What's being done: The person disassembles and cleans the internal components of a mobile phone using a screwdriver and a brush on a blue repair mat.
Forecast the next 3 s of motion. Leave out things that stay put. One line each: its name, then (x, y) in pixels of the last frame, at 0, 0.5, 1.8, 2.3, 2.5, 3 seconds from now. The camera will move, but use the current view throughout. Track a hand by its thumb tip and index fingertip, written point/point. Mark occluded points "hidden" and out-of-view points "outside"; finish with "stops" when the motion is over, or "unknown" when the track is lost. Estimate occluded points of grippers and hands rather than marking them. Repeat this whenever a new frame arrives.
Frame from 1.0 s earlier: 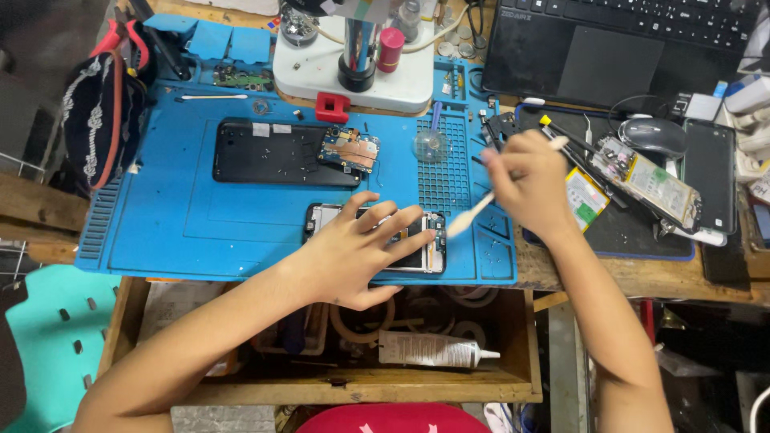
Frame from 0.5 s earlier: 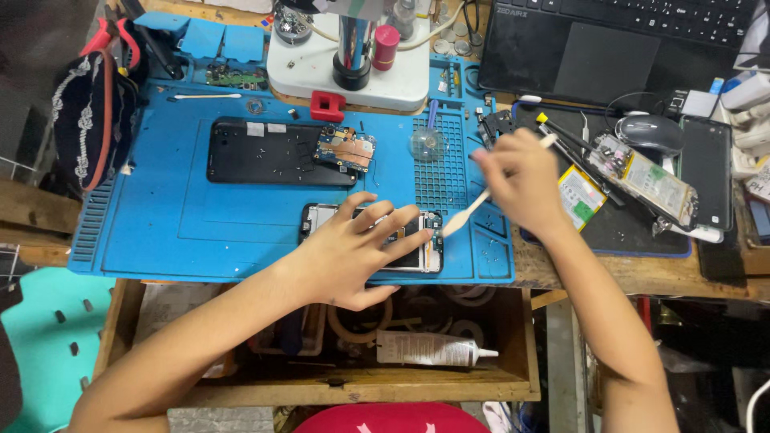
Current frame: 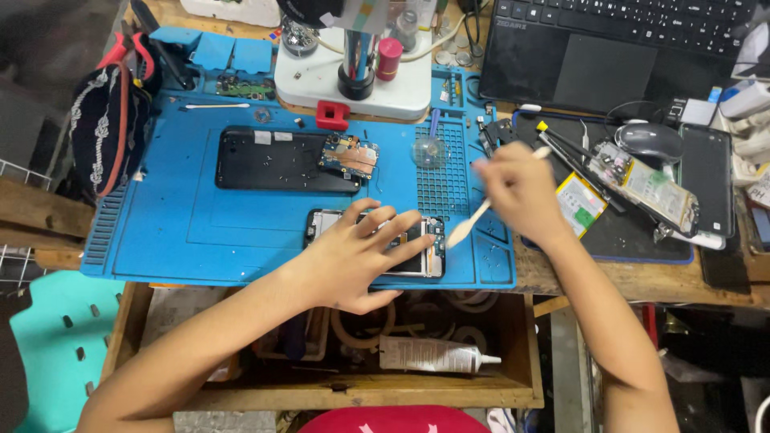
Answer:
white toothbrush: (498, 196) (504, 195) (501, 175) (498, 183) (499, 177) (531, 155)
left hand: (393, 294)/(429, 236) (394, 292)/(428, 236) (393, 293)/(424, 241) (392, 293)/(423, 241) (392, 292)/(423, 240) (390, 259)/(412, 203)
right hand: (474, 169)/(492, 188) (480, 163)/(498, 184) (477, 147)/(494, 171) (474, 157)/(492, 179) (473, 152)/(489, 170) (512, 146)/(524, 156)

